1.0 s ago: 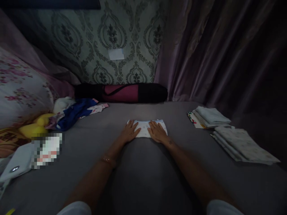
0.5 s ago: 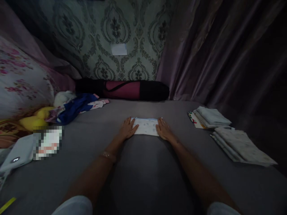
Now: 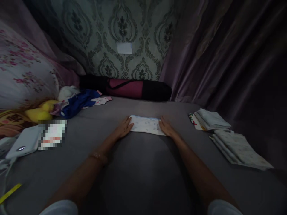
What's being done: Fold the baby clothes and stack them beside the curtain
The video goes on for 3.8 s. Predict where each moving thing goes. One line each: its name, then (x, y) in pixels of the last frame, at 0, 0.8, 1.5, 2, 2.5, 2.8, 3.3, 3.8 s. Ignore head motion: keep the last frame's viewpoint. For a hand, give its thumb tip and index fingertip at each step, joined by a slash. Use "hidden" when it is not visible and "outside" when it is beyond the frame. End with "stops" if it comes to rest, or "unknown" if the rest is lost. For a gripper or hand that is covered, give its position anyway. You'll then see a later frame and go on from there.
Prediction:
left hand: (133, 123)/(130, 118) (130, 123)/(130, 119) (127, 122)/(129, 119) (126, 122)/(129, 119) (125, 122)/(128, 118) (124, 121)/(126, 118) (124, 119)/(126, 118) (132, 126)/(133, 121)
right hand: (159, 121)/(159, 117) (151, 121)/(152, 115) (141, 121)/(142, 116) (138, 123)/(140, 118) (132, 123)/(135, 117) (128, 120)/(130, 114) (126, 122)/(127, 117) (151, 125)/(152, 120)

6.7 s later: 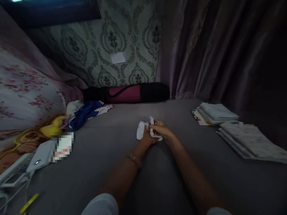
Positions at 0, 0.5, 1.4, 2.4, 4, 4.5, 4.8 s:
right hand: (150, 126)/(150, 125) (146, 126)/(146, 126) (153, 118)/(152, 117) (144, 127)/(147, 122) (149, 118)/(146, 116) (164, 120)/(160, 120) (166, 120)/(162, 120)

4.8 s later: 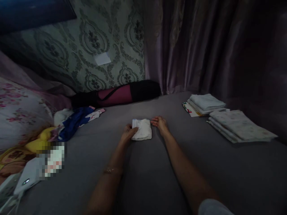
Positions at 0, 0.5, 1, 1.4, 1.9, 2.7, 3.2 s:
small white printed baby garment: (142, 130) (124, 113) (131, 127) (137, 127) (133, 127) (136, 127) (133, 128)
left hand: (138, 129)/(135, 129) (125, 118)/(122, 114) (140, 123)/(137, 122) (136, 119)/(137, 115) (149, 126)/(145, 120) (131, 122)/(130, 119) (120, 130)/(120, 125)
right hand: (158, 116)/(155, 117) (159, 116)/(156, 117) (158, 117)/(155, 118) (158, 116)/(154, 118) (158, 116)/(154, 118) (157, 116)/(154, 119) (128, 126)/(129, 120)

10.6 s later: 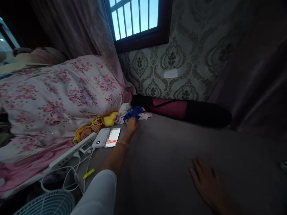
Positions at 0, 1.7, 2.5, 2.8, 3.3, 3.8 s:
blue Pepsi baby T-shirt: (133, 113) (183, 150) (189, 163) (189, 166) (187, 165) (190, 164)
left hand: (136, 122)/(136, 120) (174, 159)/(177, 152) (181, 149)/(178, 153) (194, 162)/(194, 164) (209, 189)/(194, 188) (207, 174)/(198, 177)
right hand: (191, 170)/(193, 161) (213, 159)/(202, 164) (215, 156)/(210, 168) (210, 157)/(205, 170) (206, 160)/(206, 184) (210, 162)/(203, 177)

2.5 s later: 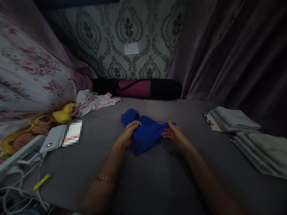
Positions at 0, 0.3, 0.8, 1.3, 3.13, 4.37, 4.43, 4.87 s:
blue Pepsi baby T-shirt: (144, 131) (145, 133) (142, 133) (143, 131) (167, 134) (166, 144) (166, 144) (156, 137)
left hand: (142, 122)/(141, 126) (152, 129)/(153, 130) (160, 144)/(152, 147) (158, 135)/(154, 139) (125, 109)/(125, 108) (147, 137)/(145, 136) (145, 133)/(143, 132) (138, 103)/(135, 103)
right hand: (167, 120)/(164, 129) (164, 121)/(162, 132) (160, 124)/(161, 141) (162, 125)/(159, 137) (203, 133)/(195, 129) (182, 134)/(179, 133) (182, 132)/(179, 132) (189, 113)/(191, 113)

